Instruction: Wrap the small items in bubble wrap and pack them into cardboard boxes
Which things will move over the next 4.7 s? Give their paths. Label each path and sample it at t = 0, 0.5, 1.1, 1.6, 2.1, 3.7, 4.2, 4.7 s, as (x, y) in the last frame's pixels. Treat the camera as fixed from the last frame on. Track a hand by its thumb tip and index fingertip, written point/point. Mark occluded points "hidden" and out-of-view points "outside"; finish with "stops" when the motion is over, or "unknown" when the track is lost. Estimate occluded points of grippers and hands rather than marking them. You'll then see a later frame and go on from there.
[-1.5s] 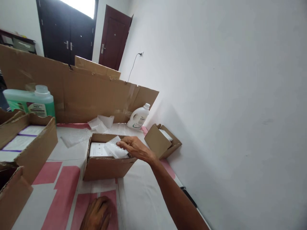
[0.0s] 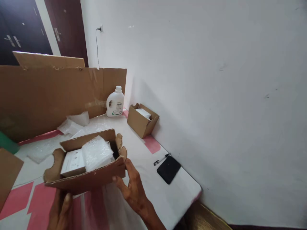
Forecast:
cardboard box with white cartons: (87, 165) (138, 150) (168, 139) (161, 137) stops
clear bubble wrap sheet: hidden (79, 141) (79, 141) (79, 141) (79, 141) (79, 141) (79, 141) (103, 126)
left hand: (71, 195)/(65, 177) (119, 153)/(116, 143) (152, 126)/(151, 124) (149, 132)/(145, 125) (154, 142)/(151, 136) unknown
right hand: (114, 177)/(120, 155) (152, 174)/(161, 159) (170, 155)/(184, 149) (170, 154)/(176, 146) unknown

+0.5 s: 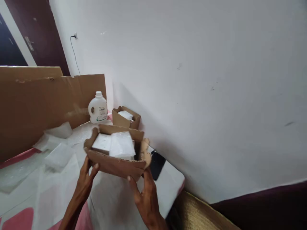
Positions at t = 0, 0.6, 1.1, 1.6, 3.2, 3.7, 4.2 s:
cardboard box with white cartons: (118, 155) (147, 138) (143, 137) stops
clear bubble wrap sheet: (59, 157) (59, 157) (59, 157) (59, 157) (59, 157) (58, 157) (83, 136)
left hand: (98, 162)/(96, 152) (132, 128)/(132, 126) (132, 134)/(128, 128) (137, 143)/(134, 138) unknown
right hand: (131, 176)/(139, 159) (150, 154)/(161, 145) (152, 152)/(156, 143) unknown

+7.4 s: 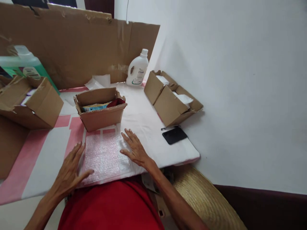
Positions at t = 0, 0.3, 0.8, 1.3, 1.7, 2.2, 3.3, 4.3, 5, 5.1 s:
clear bubble wrap sheet: (106, 157) (108, 161) (106, 158) (106, 150) (105, 149) (108, 148) (118, 160) (126, 149) (119, 151) (119, 149)
left hand: (91, 168)/(84, 146) (85, 183)/(95, 164) (83, 173)/(89, 164) (89, 152)/(87, 151) (92, 153)/(86, 142) (103, 154)/(97, 140) (107, 179)/(110, 173) (120, 154)/(120, 142) (117, 159)/(119, 146) (115, 158)/(120, 151)
right hand: (119, 153)/(120, 135) (128, 183)/(121, 156) (126, 166)/(123, 158) (124, 149)/(125, 152) (116, 152)/(118, 142) (109, 153)/(115, 136) (122, 179)/(118, 168) (124, 144)/(125, 140) (115, 158)/(120, 139) (116, 161)/(121, 140)

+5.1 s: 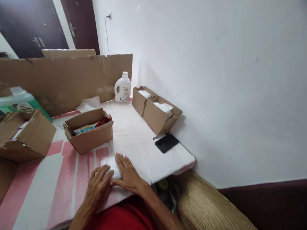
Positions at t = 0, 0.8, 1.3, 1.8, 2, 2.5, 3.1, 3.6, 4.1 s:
cardboard box with snack bags: (90, 131) (86, 133) (87, 132) (84, 133) (84, 133) (89, 132) (98, 141) (88, 140) (131, 109)
clear bubble wrap sheet: (111, 167) (93, 119) (92, 123) (89, 129) (88, 127) (132, 99) stops
left hand: (109, 179)/(113, 170) (88, 148)/(86, 139) (87, 150)/(86, 142) (75, 146)/(58, 137) (77, 145)/(57, 138) (82, 144)/(74, 138) (83, 154)/(84, 149) (71, 151)/(66, 141) (121, 105)/(120, 103)
right hand: (111, 182)/(114, 158) (93, 122)/(92, 123) (87, 123)/(87, 124) (79, 122)/(79, 124) (82, 126)/(89, 129) (115, 117)/(108, 119) (117, 142)/(120, 128) (109, 150)/(113, 134) (138, 121)/(144, 114)

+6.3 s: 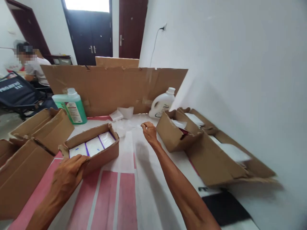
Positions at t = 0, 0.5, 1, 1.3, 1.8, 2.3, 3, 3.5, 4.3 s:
cardboard box with purple-white tissue packs: (91, 150) (98, 156) (106, 163) (115, 161) (117, 166) stops
clear bubble wrap sheet: (124, 129) (123, 128) (159, 125) (189, 180) outside outside outside outside outside
right hand: (142, 126)/(139, 128) (122, 129)/(121, 125) (158, 133)/(159, 136) (187, 187)/(184, 183) outside outside/(150, 214) outside (152, 216)/outside (155, 201)/(157, 214)

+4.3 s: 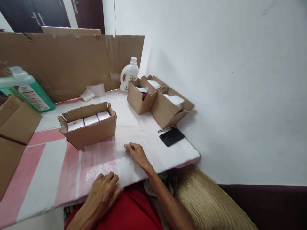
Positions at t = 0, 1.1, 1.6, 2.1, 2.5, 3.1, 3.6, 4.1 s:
clear bubble wrap sheet: (109, 167) (109, 167) (112, 173) (111, 168) (111, 165) (111, 161) (112, 161) (119, 160)
left hand: (119, 185)/(118, 185) (101, 164)/(93, 150) (91, 198)/(94, 175) (85, 188)/(92, 179) (92, 181)/(92, 176) (104, 178)/(103, 164) (112, 181)/(111, 164) (116, 184)/(121, 169)
right hand: (126, 143)/(129, 151) (115, 154)/(120, 139) (134, 186)/(124, 162) (132, 175)/(128, 168) (128, 158)/(132, 164) (116, 173)/(119, 158) (120, 170)/(123, 149) (127, 153)/(128, 137)

